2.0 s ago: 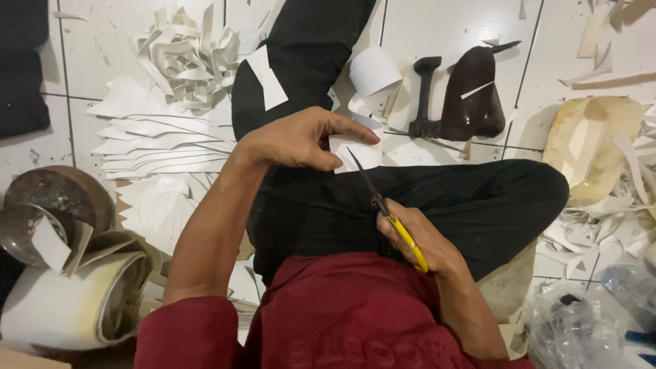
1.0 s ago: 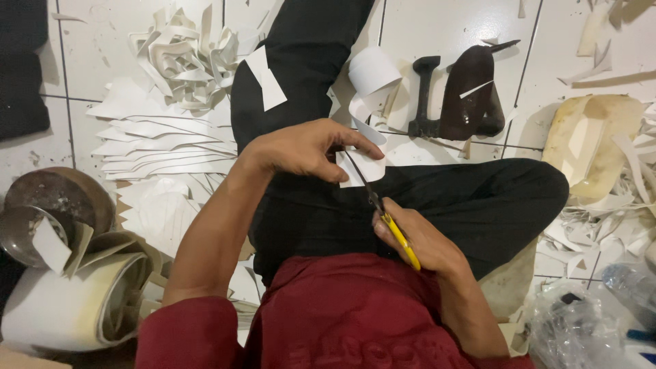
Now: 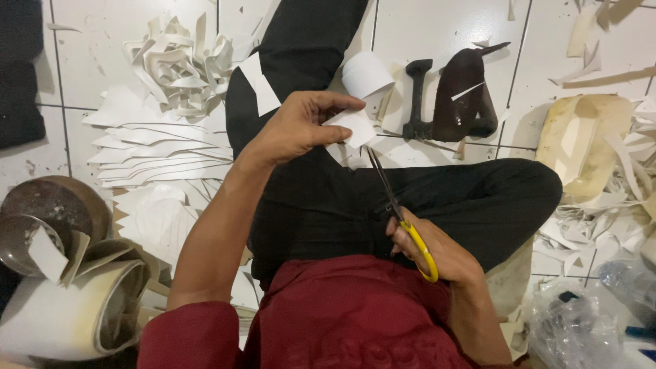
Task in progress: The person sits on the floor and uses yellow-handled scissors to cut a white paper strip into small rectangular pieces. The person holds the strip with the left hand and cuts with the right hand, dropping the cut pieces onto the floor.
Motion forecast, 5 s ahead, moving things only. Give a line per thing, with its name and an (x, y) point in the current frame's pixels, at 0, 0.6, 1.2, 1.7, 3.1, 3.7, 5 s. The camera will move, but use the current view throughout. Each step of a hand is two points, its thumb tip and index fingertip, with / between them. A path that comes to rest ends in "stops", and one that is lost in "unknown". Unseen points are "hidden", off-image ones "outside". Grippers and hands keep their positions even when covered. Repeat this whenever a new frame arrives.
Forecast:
yellow-handled scissors: (398, 214) (390, 204) (387, 204) (386, 206) (384, 205) (394, 213) (388, 207)
curled white paper strip: (354, 127) (363, 134) (361, 135) (362, 136) (368, 150) (352, 130) (353, 144)
left hand: (354, 135)/(363, 103) (356, 151)/(377, 119) (355, 151)/(372, 116) (354, 152)/(374, 117) (355, 165)/(380, 131) (352, 135)/(353, 114) (335, 156)/(360, 129)
right hand: (391, 228)/(395, 239) (380, 215)/(380, 223) (380, 214)/(375, 221) (377, 220)/(374, 222) (373, 217)/(377, 227) (386, 227)/(395, 242) (378, 219)/(384, 223)

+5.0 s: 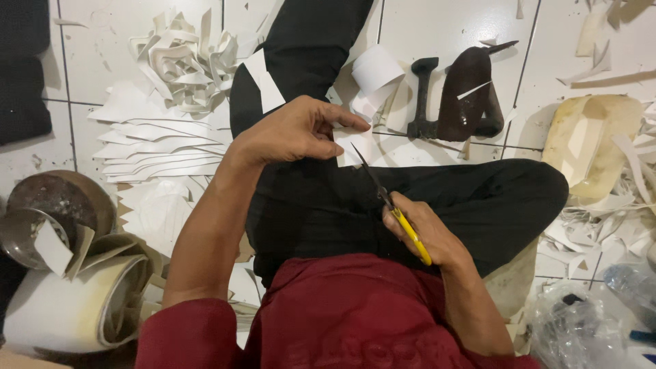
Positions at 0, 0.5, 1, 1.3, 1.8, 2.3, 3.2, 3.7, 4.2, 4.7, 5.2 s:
curled white paper strip: (357, 141) (358, 142) (356, 141) (356, 142) (355, 143) (360, 152) (363, 149) (358, 127) (367, 118) (370, 128) (367, 131)
left hand: (339, 154)/(364, 127) (341, 154)/(366, 127) (340, 155)/(366, 126) (338, 156)/(366, 128) (342, 155)/(364, 130) (346, 164)/(371, 137) (342, 170)/(363, 138) (355, 138)/(353, 114) (361, 127)/(370, 98) (357, 144)/(375, 107) (351, 147)/(376, 113)
right hand: (381, 218)/(387, 222) (384, 221)/(388, 230) (381, 217)/(386, 222) (383, 219)/(388, 226) (384, 219)/(395, 228) (376, 216)/(385, 215) (378, 219)/(390, 227) (395, 219)/(400, 241) (387, 228)/(395, 237) (387, 211)/(386, 224) (383, 215)/(380, 223)

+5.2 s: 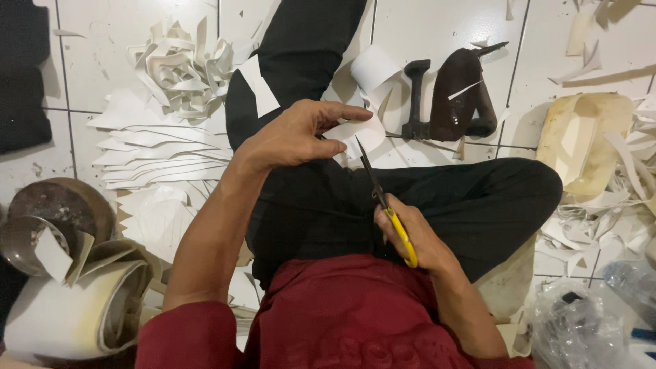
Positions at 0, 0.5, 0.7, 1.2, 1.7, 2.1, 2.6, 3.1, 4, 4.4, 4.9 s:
yellow-handled scissors: (385, 205) (381, 205) (381, 206) (382, 205) (380, 206) (379, 204) (397, 214) (394, 205) stops
curled white paper strip: (360, 133) (358, 134) (358, 135) (358, 135) (358, 140) (371, 143) (353, 127) (360, 126) (352, 140) stops
left hand: (344, 149)/(368, 115) (349, 153)/(370, 116) (347, 155)/(370, 118) (347, 157)/(370, 120) (345, 157)/(367, 121) (347, 165)/(371, 126) (349, 132)/(350, 108) (352, 140)/(365, 104) (338, 155)/(365, 123) stops
right hand: (378, 216)/(375, 223) (372, 216)/(369, 219) (372, 215)/(369, 220) (374, 214)/(374, 226) (370, 217)/(375, 222) (372, 211)/(378, 225) (388, 227)/(394, 240) (389, 216)/(386, 228) (381, 218)/(383, 222) (381, 220)/(388, 224) (379, 223)/(393, 232)

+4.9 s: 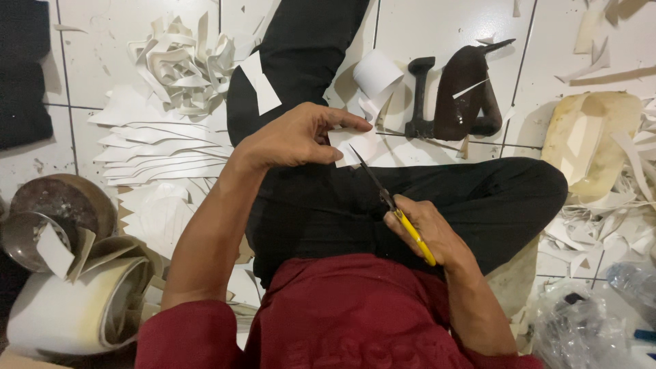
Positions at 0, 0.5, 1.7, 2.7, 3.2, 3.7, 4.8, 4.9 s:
yellow-handled scissors: (394, 208) (390, 208) (411, 213) (391, 204) (387, 206) (389, 207) (385, 208) (391, 211)
curled white paper strip: (357, 142) (359, 150) (368, 127) (366, 135) (364, 136) (364, 137) (363, 131) (363, 123)
left hand: (341, 157)/(367, 127) (347, 163)/(374, 133) (361, 137)/(371, 109) (352, 153)/(378, 117) (349, 154)/(375, 119) (348, 155)/(373, 118) (354, 145)/(363, 118) (356, 129)/(359, 115)
right hand: (382, 223)/(395, 232) (382, 218)/(389, 219) (403, 225)/(405, 238) (381, 213)/(379, 223) (377, 218)/(377, 222) (381, 215)/(382, 230) (380, 220)/(391, 229) (384, 223)/(395, 235)

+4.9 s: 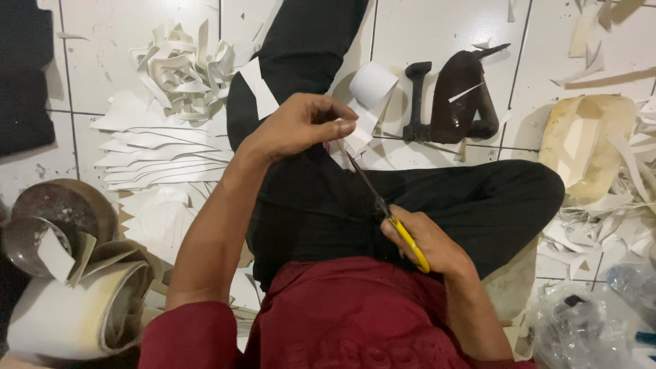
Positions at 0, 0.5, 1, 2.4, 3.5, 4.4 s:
yellow-handled scissors: (388, 214) (393, 210) (388, 203) (383, 207) (379, 210) (404, 214)
curled white paper strip: (360, 127) (353, 127) (354, 138) (354, 147) (358, 148) (356, 128)
left hand: (353, 133)/(356, 120) (344, 142)/(360, 109) (343, 156)/(363, 120) (345, 163)/(368, 133) (349, 171)/(361, 140) (349, 141)/(359, 106)
right hand: (382, 226)/(392, 238) (385, 223)/(388, 233) (376, 217)/(380, 218) (373, 222)/(385, 223) (369, 219)/(383, 226) (397, 227)/(402, 238)

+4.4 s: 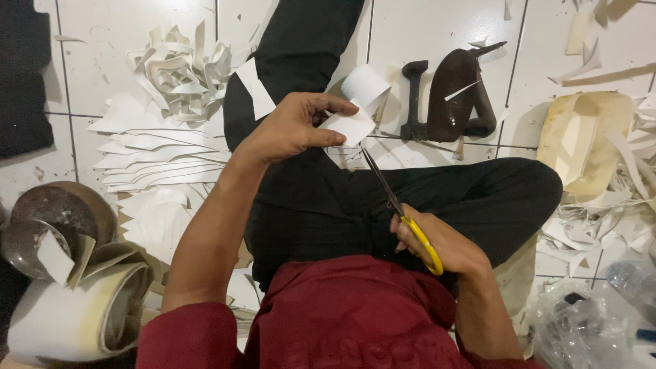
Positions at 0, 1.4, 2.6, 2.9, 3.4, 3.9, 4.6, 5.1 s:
yellow-handled scissors: (401, 212) (385, 204) (390, 212) (403, 213) (390, 203) (386, 201) (387, 202) (389, 207)
curled white paper strip: (352, 126) (355, 136) (356, 131) (350, 128) (351, 136) (350, 138) stops
left hand: (345, 139)/(354, 105) (342, 153)/(365, 117) (351, 134)/(353, 122) (347, 136)/(357, 109) (342, 151)/(362, 117) (339, 153)/(361, 120) (337, 153)/(361, 121) (338, 156)/(359, 127)
right hand: (394, 225)/(399, 236) (376, 217)/(379, 227) (383, 225)/(394, 237) (396, 225)/(401, 239) (378, 216)/(384, 219) (376, 215)/(380, 215) (379, 214)/(380, 221) (378, 217)/(391, 226)

